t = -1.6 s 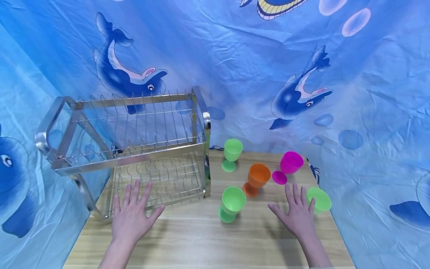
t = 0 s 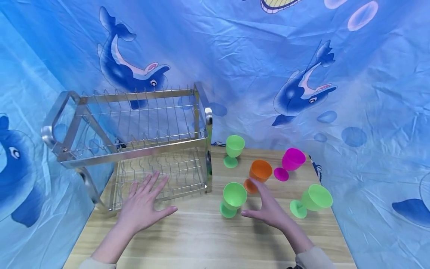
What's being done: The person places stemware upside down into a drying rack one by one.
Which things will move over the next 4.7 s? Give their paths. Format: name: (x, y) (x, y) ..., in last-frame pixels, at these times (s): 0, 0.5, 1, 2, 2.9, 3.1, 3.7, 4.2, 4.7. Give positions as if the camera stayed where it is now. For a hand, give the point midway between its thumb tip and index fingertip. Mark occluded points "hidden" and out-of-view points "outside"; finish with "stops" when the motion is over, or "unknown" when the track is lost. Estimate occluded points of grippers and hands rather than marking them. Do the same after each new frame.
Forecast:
green plastic goblet: (232, 200) (232, 200) (233, 199) (236, 180) (231, 174) (230, 173) (229, 172) (226, 174) (222, 176)
right hand: (243, 196) (236, 196) (230, 196) (242, 175) (241, 168) (240, 168) (240, 167) (238, 168) (237, 174)

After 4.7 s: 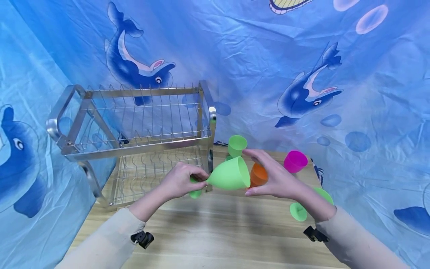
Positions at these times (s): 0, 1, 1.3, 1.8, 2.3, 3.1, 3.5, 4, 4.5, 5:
green plastic goblet: (224, 176) (221, 176) (222, 175) (224, 172) (227, 165) (219, 167) (217, 169) (213, 166) (208, 168) (164, 132)
left hand: (204, 184) (202, 184) (201, 181) (184, 178) (170, 177) (206, 163) (205, 158) (198, 152) (194, 148) (159, 107)
right hand: (240, 173) (230, 174) (232, 174) (238, 170) (242, 164) (232, 170) (228, 172) (224, 172) (228, 167) (216, 115)

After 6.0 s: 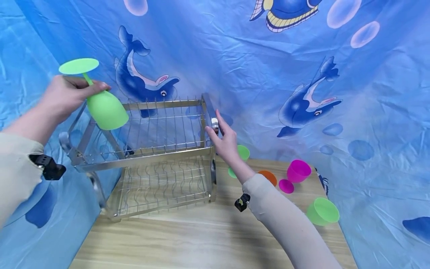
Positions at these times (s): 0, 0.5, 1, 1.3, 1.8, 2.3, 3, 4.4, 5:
green plastic goblet: (103, 105) (110, 111) stops
left hand: (100, 84) (104, 98) (109, 97) (106, 94) (84, 111) (112, 142) (162, 186) (194, 189) (194, 191)
right hand: (207, 117) (207, 118) (207, 118) (207, 118) (206, 118) (207, 118) (252, 141) (263, 180) (265, 175)

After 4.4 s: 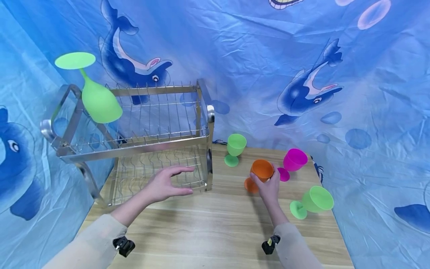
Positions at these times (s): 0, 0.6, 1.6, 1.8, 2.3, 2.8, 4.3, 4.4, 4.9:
orange plastic goblet: (260, 174) (261, 169) (246, 169) (243, 169) (240, 167) (235, 168) (215, 175) (215, 175) (222, 172)
left hand: (189, 181) (189, 183) (222, 178) (224, 177) (224, 178) (217, 177) (197, 178) (196, 177) (195, 169)
right hand: (260, 170) (262, 166) (254, 164) (252, 163) (249, 162) (250, 163) (231, 174) (230, 173) (238, 172)

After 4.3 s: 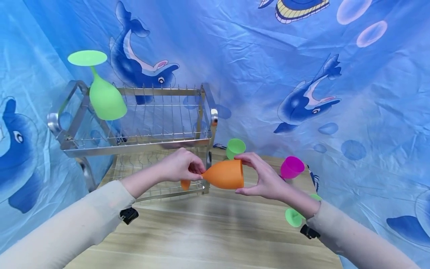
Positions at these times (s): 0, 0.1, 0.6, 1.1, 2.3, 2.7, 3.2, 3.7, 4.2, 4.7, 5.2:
orange plastic goblet: (219, 175) (219, 175) (225, 173) (237, 164) (218, 166) (214, 167) (212, 165) (209, 166) (190, 145) (153, 93) (149, 86)
left hand: (198, 178) (198, 178) (198, 169) (167, 157) (212, 152) (207, 152) (204, 150) (201, 148) (189, 124) (155, 74) (149, 66)
right hand: (232, 176) (231, 175) (239, 174) (251, 168) (229, 173) (224, 175) (221, 173) (217, 177) (233, 147) (212, 114) (209, 110)

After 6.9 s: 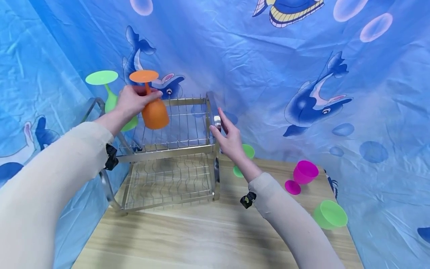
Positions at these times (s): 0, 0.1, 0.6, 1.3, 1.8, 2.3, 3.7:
left hand: (152, 91) (151, 90) (142, 96) (157, 126) (179, 156) (189, 182) (192, 193)
right hand: (211, 116) (211, 116) (210, 116) (214, 118) (241, 131) (248, 150) (241, 153)

